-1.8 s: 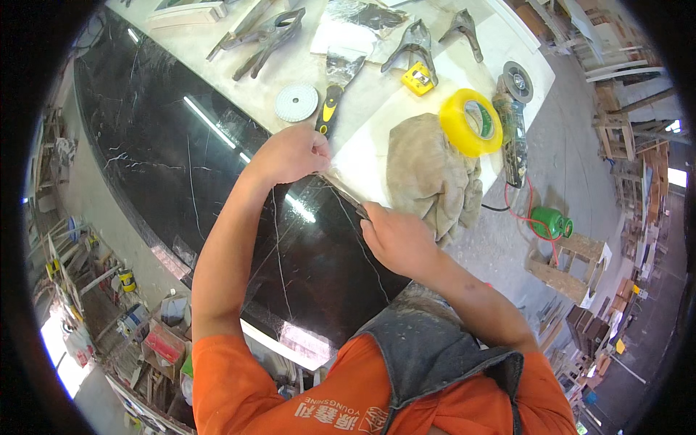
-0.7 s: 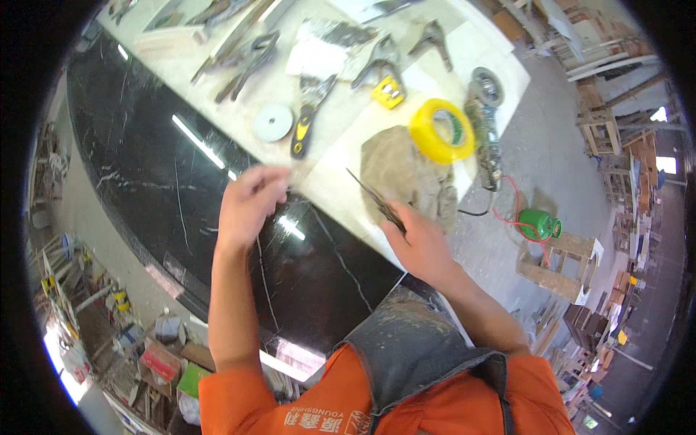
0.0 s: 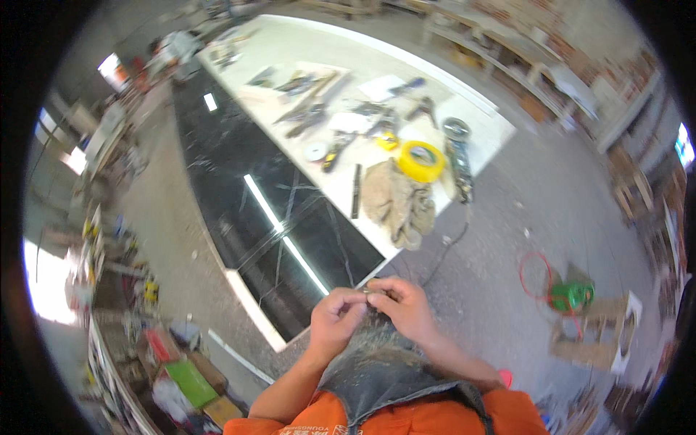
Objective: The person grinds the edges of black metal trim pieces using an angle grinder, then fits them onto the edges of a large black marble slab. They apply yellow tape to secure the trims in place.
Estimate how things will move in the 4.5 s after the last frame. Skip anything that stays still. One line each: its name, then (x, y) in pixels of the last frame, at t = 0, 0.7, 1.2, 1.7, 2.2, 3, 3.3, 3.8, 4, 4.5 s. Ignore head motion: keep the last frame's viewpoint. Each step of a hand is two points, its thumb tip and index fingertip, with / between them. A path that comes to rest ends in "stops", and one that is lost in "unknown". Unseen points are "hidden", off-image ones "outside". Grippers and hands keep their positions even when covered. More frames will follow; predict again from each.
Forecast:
black trim strip with pointed end: hidden hidden hidden hidden hidden (206, 53) (223, 57) (225, 58) (226, 57) hidden
long black trim strip: hidden hidden hidden hidden hidden (205, 54) (222, 59) (224, 60) (226, 60) hidden
left hand: (361, 305)/(362, 298) (234, 360)/(235, 353) (159, 339)/(161, 336) (139, 255)/(142, 255) (141, 192)/(143, 191) (184, 90)/(188, 87) (223, 60)/(228, 57) (225, 61)/(228, 59) (224, 59)/(227, 56) (187, 85)/(191, 86)
right hand: (371, 297)/(368, 286) (264, 326)/(258, 320) (200, 288)/(201, 281) (169, 200)/(166, 202) (166, 159)/(169, 158) (180, 119)/(179, 125) (172, 125)/(172, 128) (168, 125)/(168, 127) (164, 129)/(165, 132) (153, 167)/(156, 170)

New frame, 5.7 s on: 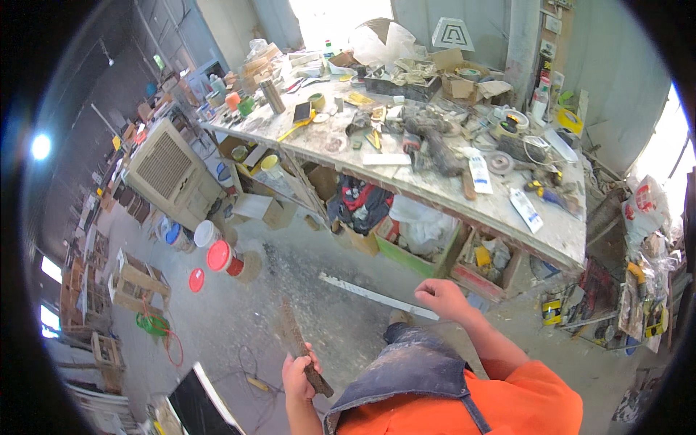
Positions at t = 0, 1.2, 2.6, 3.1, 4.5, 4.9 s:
black trim strip with pointed end: (301, 350) (371, 114) (360, 109) stops
long black trim strip: (298, 347) (373, 115) (357, 109) stops
smartphone in orange case: (301, 112) (301, 112) (279, 116) (308, 80) (412, 76) (415, 78)
white charging cable: (533, 147) (533, 147) (547, 181) (609, 150) (505, 101) (507, 108)
left hand: (307, 359)/(307, 347) (352, 138)/(357, 128) (284, 107)/(283, 108) (301, 71)/(311, 72) (391, 68)/(413, 76) (397, 71)/(414, 76)
right hand: (418, 295)/(418, 295) (541, 195)/(539, 199) (582, 174)/(580, 175) (671, 154)/(667, 163) (431, 104)/(434, 92) (433, 111)/(437, 106)

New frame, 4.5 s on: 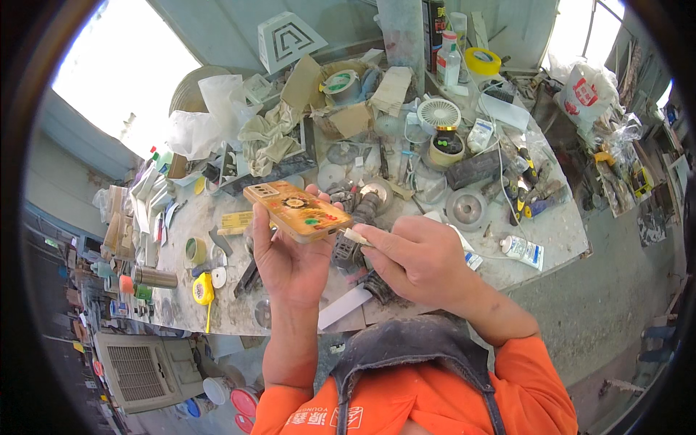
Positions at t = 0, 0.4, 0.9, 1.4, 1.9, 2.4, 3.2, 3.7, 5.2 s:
black trim strip with pointed end: (246, 277) (246, 277) (246, 277) (246, 277) (246, 277) (246, 277) (262, 254) (268, 248) outside
long black trim strip: (252, 279) (252, 279) (252, 279) (252, 279) (252, 279) (252, 279) (268, 254) (277, 245) (258, 422)
smartphone in orange case: (297, 210) (306, 208) (314, 212) (358, 203) (470, 173) (486, 162) (484, 163) (484, 163) hidden
white charging cable: (506, 196) (507, 200) (515, 200) (517, 193) (507, 186) (505, 182) (500, 173) (500, 173) hidden
left hand: (252, 209)/(291, 183) (265, 207)/(291, 183) (276, 214)/(291, 185) (330, 196)/(341, 185) (418, 216)/(406, 186) (292, 281)/(291, 259) (255, 274)/(245, 260) (270, 272)/(260, 255) (294, 433)/(290, 417)
right hand: (371, 254)/(362, 230) (378, 257)/(379, 244) (390, 257)/(402, 256) (412, 247)/(417, 231) (480, 211)/(473, 204) (492, 197)/(487, 195) (478, 287)/(476, 271) (470, 291)/(465, 277) (279, 416)/(279, 415)

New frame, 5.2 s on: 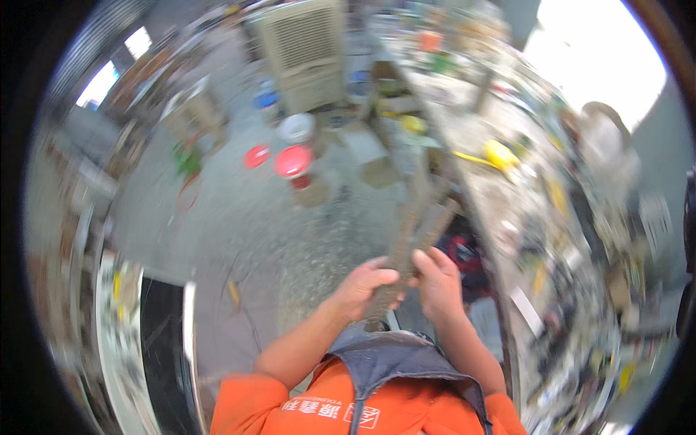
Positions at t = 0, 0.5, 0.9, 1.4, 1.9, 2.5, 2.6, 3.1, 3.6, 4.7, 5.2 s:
black trim strip with pointed end: (394, 266) (229, 281) (182, 244) (145, 234) (116, 251) (108, 247) (109, 251) (107, 273) (102, 271) (110, 262) (110, 262)
long black trim strip: (430, 236) (310, 219) (239, 200) (176, 192) (123, 244) (114, 290) (114, 292) (109, 280) stops
angle grinder: hidden (112, 269) (112, 269) (112, 269) (112, 269) (112, 269) (112, 269) (110, 270) (107, 265) (103, 217) (109, 218)
left hand: (394, 274)/(407, 264) (226, 279)/(244, 268) (182, 250)/(192, 244) (150, 239)/(153, 240) (122, 252)/(125, 260) (114, 246)/(119, 255) (115, 248)/(120, 257) (119, 272)/(113, 281) (112, 277)/(106, 274) (126, 214)/(120, 224) (128, 216)/(124, 224)
right hand: (416, 254)/(409, 250) (310, 211)/(310, 212) (244, 210)/(244, 211) (192, 193)/(193, 193) (134, 238)/(131, 239) (120, 283)/(119, 286) (119, 283)/(119, 286) (132, 261)/(129, 265) (120, 260)/(126, 270) (113, 219)/(117, 230) (118, 220)/(124, 227)

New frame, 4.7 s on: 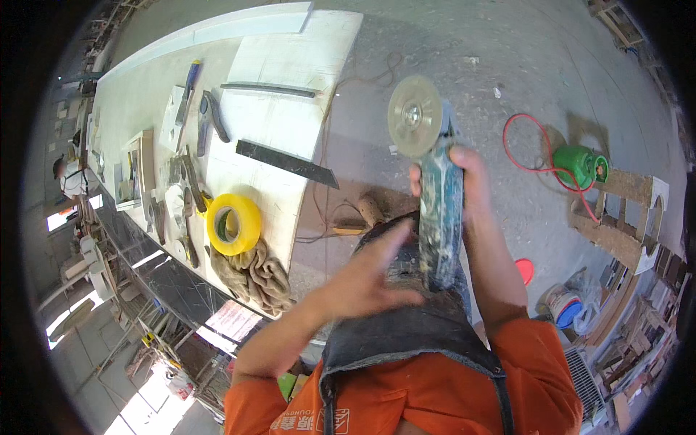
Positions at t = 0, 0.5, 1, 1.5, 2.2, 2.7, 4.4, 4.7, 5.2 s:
angle grinder: (437, 185) (436, 193) (392, 221) (381, 218) (378, 216) (376, 211) (373, 203) stops
left hand: (412, 291)/(407, 220) (410, 280)/(413, 221) (330, 194)/(319, 167) stops
right hand: (451, 153)/(422, 135) (452, 159)/(439, 138) (396, 221)/(386, 193) (385, 224)/(379, 194) (383, 222)/(378, 195) (382, 219)/(376, 191) (379, 211)/(372, 186) stops

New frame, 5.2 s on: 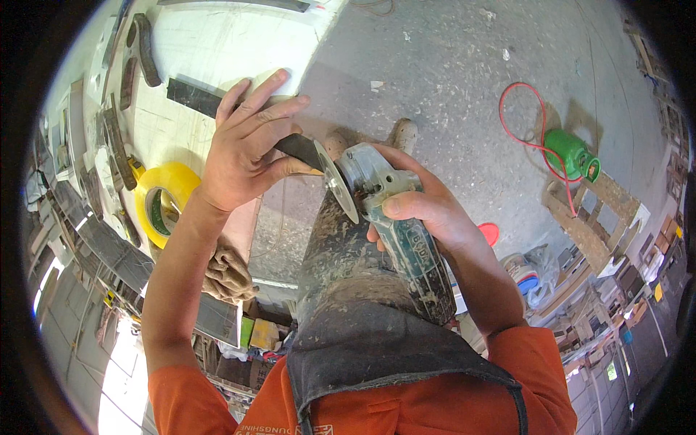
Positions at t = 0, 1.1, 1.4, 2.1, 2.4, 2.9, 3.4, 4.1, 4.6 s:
angle grinder: (398, 223) (398, 220) (398, 219) (394, 236) (393, 218) (395, 234) (402, 219) (405, 197) (397, 184)
left hand: (302, 167)/(291, 131) (304, 168)/(294, 129) (305, 170)/(291, 132) (304, 169)/(292, 130) (304, 166)/(294, 128) (301, 161)/(293, 125) (306, 172)/(300, 122) (263, 162)/(261, 124) (277, 172)/(262, 132)
right hand: (390, 207)/(368, 155) (386, 205)/(367, 148) (387, 205)/(365, 153) (384, 221)/(373, 170) (389, 207)/(371, 147) (384, 226)/(372, 167) (386, 195)/(384, 157) (397, 185)/(366, 145) (398, 199)/(355, 139)

